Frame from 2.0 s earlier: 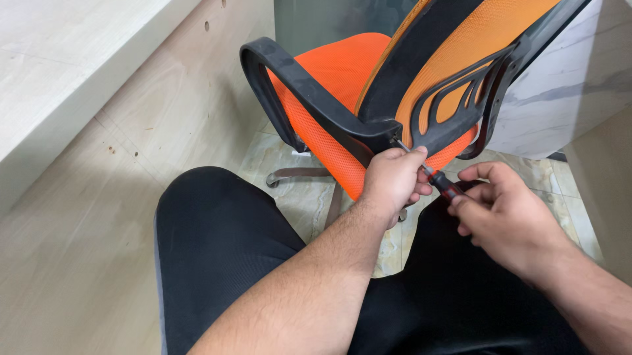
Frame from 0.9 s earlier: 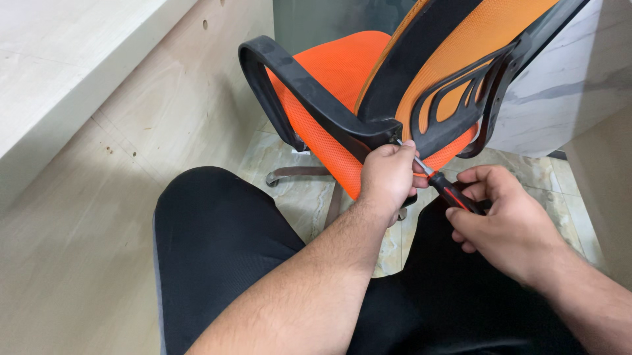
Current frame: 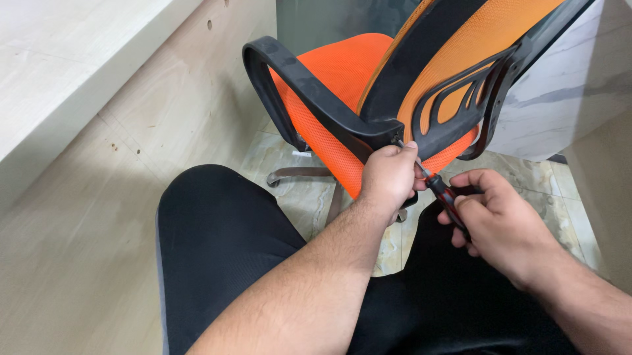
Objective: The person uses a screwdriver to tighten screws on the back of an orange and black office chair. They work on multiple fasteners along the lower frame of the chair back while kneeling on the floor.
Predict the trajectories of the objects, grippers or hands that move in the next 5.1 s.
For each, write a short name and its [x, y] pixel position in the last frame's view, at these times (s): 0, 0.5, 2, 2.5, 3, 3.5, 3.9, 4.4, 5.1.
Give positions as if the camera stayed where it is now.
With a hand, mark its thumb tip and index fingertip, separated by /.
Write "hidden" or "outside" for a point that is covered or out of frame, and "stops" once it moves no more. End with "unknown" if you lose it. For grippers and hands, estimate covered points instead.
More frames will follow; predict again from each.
right hand: [458, 201]/[451, 188] [455, 207]/[457, 192] [442, 217]/[452, 202] [439, 228]/[446, 205] [436, 220]/[439, 204] [440, 217]/[441, 198] [454, 200]/[437, 202] [463, 189]/[438, 189] [469, 192]/[451, 194]

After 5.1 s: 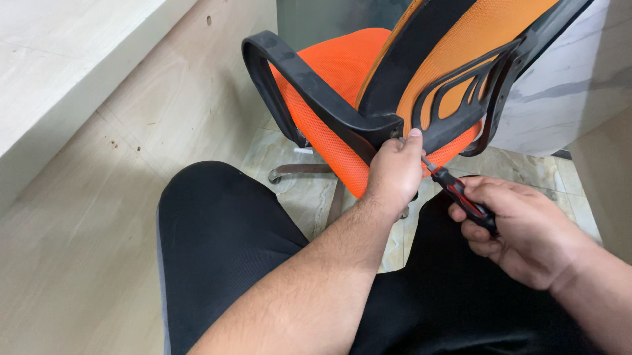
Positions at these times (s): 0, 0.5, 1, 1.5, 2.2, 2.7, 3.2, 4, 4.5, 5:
red and black screwdriver: [447, 181] [495, 169] [535, 159] [540, 158] [538, 164] [539, 167] [527, 170] [523, 173] [516, 173] [525, 171]
orange and black office chair: [402, 94] [411, 97] [417, 96] [404, 88] [404, 89] [401, 91] [397, 96] stops
left hand: [416, 131]/[422, 158] [396, 121]/[362, 126] [456, 158]/[439, 127] [452, 170]/[451, 125] [462, 166]/[440, 137] [466, 160]/[452, 139] [528, 170]/[505, 154] [527, 172]/[522, 185] [520, 174]/[523, 190] [532, 172]/[523, 192]
right hand: [472, 190]/[454, 192] [519, 181]/[510, 185] [553, 169]/[542, 167] [553, 175]/[539, 166] [554, 180]/[541, 170] [567, 176]/[542, 173] [554, 184]/[533, 176] [543, 187]/[519, 193] [532, 187]/[526, 188] [539, 208]/[557, 191]

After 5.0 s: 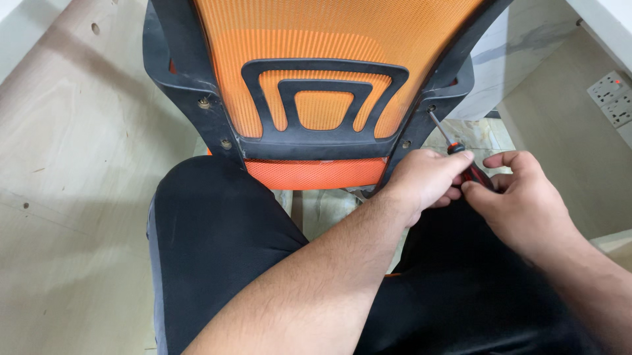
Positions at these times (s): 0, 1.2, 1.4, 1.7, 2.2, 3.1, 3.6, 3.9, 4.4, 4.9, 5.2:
right hand: [478, 194]/[495, 173] [475, 176]/[468, 174] [465, 192]/[484, 180] [469, 192]/[489, 172] [469, 188]/[492, 171] [463, 190]/[473, 173] [467, 188]/[467, 175] [473, 182]/[468, 175] [470, 183]/[469, 175] [466, 186]/[461, 169] [479, 181]/[458, 167]

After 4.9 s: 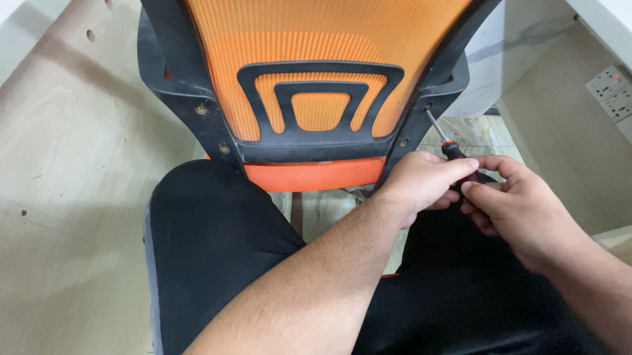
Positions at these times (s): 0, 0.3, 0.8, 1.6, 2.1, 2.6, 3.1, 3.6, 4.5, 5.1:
left hand: [470, 166]/[467, 182] [463, 161]/[462, 169] [463, 164]/[462, 176] [470, 156]/[464, 168] [469, 155]/[463, 169] [470, 158]/[469, 171] [473, 158]/[472, 170] [469, 159]/[471, 171] [469, 163]/[472, 175] [469, 160]/[465, 179]
right hand: [466, 185]/[461, 168] [478, 180]/[457, 166] [482, 181]/[459, 173] [457, 170]/[448, 175] [482, 170]/[458, 180] [488, 169]/[466, 161] [481, 170]/[462, 181] [479, 177]/[463, 163] [482, 175]/[462, 163] [467, 193]/[467, 172]

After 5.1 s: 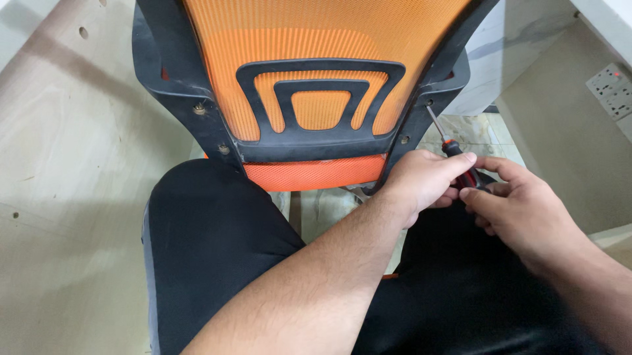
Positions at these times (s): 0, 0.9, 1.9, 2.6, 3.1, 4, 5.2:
red and black screwdriver: [455, 153] [452, 152] [455, 153] [456, 152] [450, 156] [455, 155] [441, 168]
left hand: [467, 160]/[464, 179] [465, 163]/[464, 173] [477, 159]/[470, 176] [469, 165]/[468, 169] [463, 169]/[466, 176] [464, 169]/[466, 176] [423, 159]/[418, 181]
right hand: [465, 194]/[466, 172] [469, 183]/[461, 164] [465, 198]/[477, 161] [481, 175]/[468, 179] [464, 184]/[455, 183] [480, 183]/[464, 176] [467, 182]/[445, 180]

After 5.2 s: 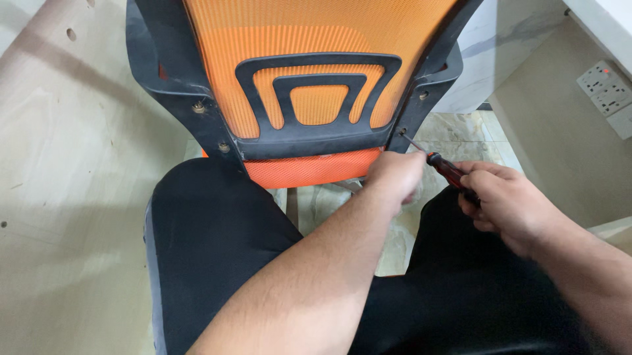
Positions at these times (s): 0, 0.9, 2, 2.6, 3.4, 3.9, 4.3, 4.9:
red and black screwdriver: [439, 164] [445, 169] [440, 174] [443, 170] [441, 172] [445, 169] [446, 175] [443, 177]
left hand: [422, 155]/[417, 177] [372, 140]/[352, 149] [437, 158]/[445, 169] [439, 153]/[440, 170] [442, 156]/[450, 169] [442, 156]/[451, 170] [446, 161]/[451, 176] [439, 165]/[448, 173]
right hand: [464, 177]/[442, 175] [468, 174]/[451, 183] [459, 173]/[445, 179] [464, 190]/[467, 173] [468, 174]/[451, 190] [469, 169]/[450, 176] [463, 181]/[459, 176] [471, 173]/[458, 181]

